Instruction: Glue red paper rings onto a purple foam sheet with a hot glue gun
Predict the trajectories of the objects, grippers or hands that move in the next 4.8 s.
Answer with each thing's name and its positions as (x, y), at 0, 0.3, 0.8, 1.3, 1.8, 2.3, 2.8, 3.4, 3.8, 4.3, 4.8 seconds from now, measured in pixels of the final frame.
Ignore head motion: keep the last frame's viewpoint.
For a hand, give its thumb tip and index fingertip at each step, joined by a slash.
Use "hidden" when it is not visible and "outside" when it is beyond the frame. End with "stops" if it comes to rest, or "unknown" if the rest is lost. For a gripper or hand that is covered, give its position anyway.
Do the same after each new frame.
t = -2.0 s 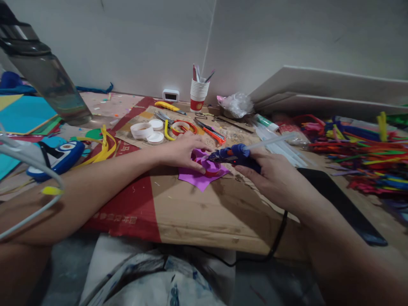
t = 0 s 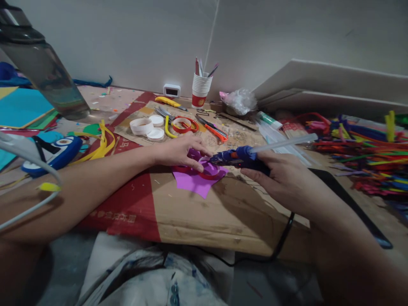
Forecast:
blue hot glue gun: (240, 158) (239, 158) (233, 159) (236, 158) (231, 160) (231, 159) (232, 159) (231, 159) (232, 159) (230, 161) (234, 160)
right hand: (242, 166)/(255, 175) (242, 166)/(256, 176) (234, 168)/(241, 176) (239, 167)/(247, 176) (233, 169)/(236, 175) (233, 168)/(237, 175) (234, 168)/(240, 176) (231, 168)/(236, 173) (235, 167)/(242, 175) (229, 170)/(229, 172) (235, 169)/(235, 174)

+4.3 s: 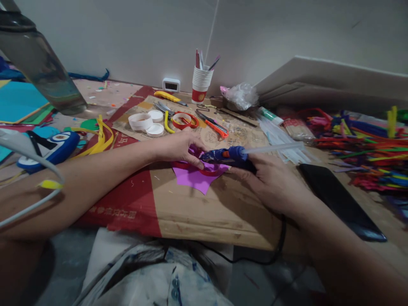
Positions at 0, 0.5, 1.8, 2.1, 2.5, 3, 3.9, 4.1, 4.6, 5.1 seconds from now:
blue hot glue gun: (231, 156) (234, 156) (237, 159) (235, 160) (239, 159) (239, 157) (234, 153) stops
right hand: (229, 166)/(229, 168) (235, 165)/(235, 170) (241, 166)/(238, 169) (238, 167)/(236, 171) (243, 166)/(240, 169) (238, 164)/(239, 170) (234, 162)/(233, 162) (233, 162)/(232, 160) stops

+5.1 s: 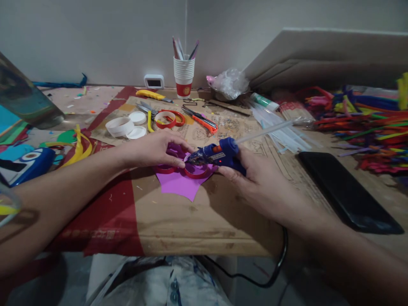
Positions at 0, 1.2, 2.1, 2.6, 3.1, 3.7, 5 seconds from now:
blue hot glue gun: (219, 154) (219, 153) (225, 154) (226, 155) (227, 154) (230, 150) (224, 155)
right hand: (219, 165)/(217, 158) (219, 163)/(216, 158) (224, 165)/(227, 166) (229, 166)/(231, 169) (226, 164)/(232, 167) (230, 161)/(236, 164) (223, 166)/(224, 164)

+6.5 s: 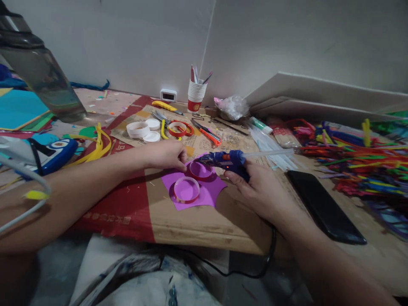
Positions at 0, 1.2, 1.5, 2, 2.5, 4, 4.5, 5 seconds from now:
blue hot glue gun: (226, 160) (218, 151) (218, 154) (220, 154) (219, 154) (212, 158) stops
purple foam sheet with red paper rings: (194, 184) (187, 180) stops
left hand: (184, 171)/(182, 168) (184, 155)/(183, 148) (189, 158)/(190, 149) (191, 164)/(194, 149) (192, 163)/(195, 148) (195, 168)/(197, 150) stops
right hand: (225, 169)/(227, 171) (220, 158)/(217, 159) (220, 160)/(216, 161) (219, 161)/(217, 162) (218, 161)/(213, 159) (214, 165)/(213, 167) stops

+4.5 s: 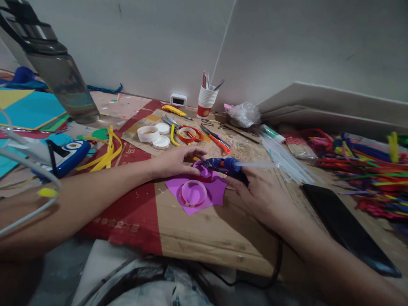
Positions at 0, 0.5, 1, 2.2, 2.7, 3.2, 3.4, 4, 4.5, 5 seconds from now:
blue hot glue gun: (224, 167) (225, 167) (227, 168) (227, 168) (230, 166) (228, 166) (231, 164) (234, 160) (238, 157) (240, 157)
purple foam sheet with red paper rings: (196, 187) (196, 187) (196, 187) (196, 187) (196, 187) (196, 187) (199, 184) (202, 184) (204, 179) (207, 172)
left hand: (205, 175)/(207, 157) (203, 176)/(208, 156) (203, 176)/(207, 156) (203, 177)/(208, 156) (203, 176)/(208, 156) (203, 176)/(209, 155) (201, 160)/(202, 151) (202, 160)/(189, 167) (210, 159)/(207, 160) (210, 152)/(206, 154)
right hand: (226, 174)/(225, 177) (225, 175)/(225, 177) (229, 175)/(225, 177) (232, 175)/(227, 179) (232, 175)/(233, 179) (230, 174)/(227, 176) (229, 172)/(229, 173) (232, 168)/(230, 165) (237, 165)/(236, 164) (238, 166)/(238, 167)

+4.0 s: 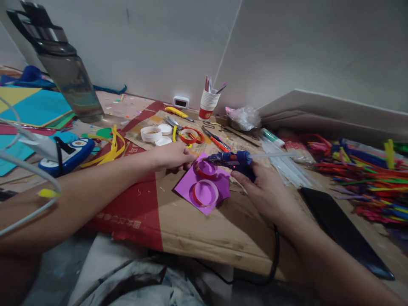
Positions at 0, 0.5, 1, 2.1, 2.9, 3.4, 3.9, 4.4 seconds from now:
purple foam sheet with red paper rings: (203, 184) (205, 178) (208, 172) (216, 163) (217, 158) (217, 157) (216, 156) (215, 149)
left hand: (203, 160)/(190, 167) (211, 159)/(208, 161) (211, 153)/(207, 155) (212, 151)/(215, 149) (206, 146)/(212, 143) (203, 147)/(213, 148) (202, 146)/(211, 144) (202, 144)/(209, 141)
right hand: (232, 169)/(231, 166) (237, 166)/(236, 165) (238, 167)/(238, 168) (236, 170)/(232, 162) (237, 174)/(234, 156) (238, 177)/(228, 160) (238, 177)/(228, 160) (241, 176)/(231, 157)

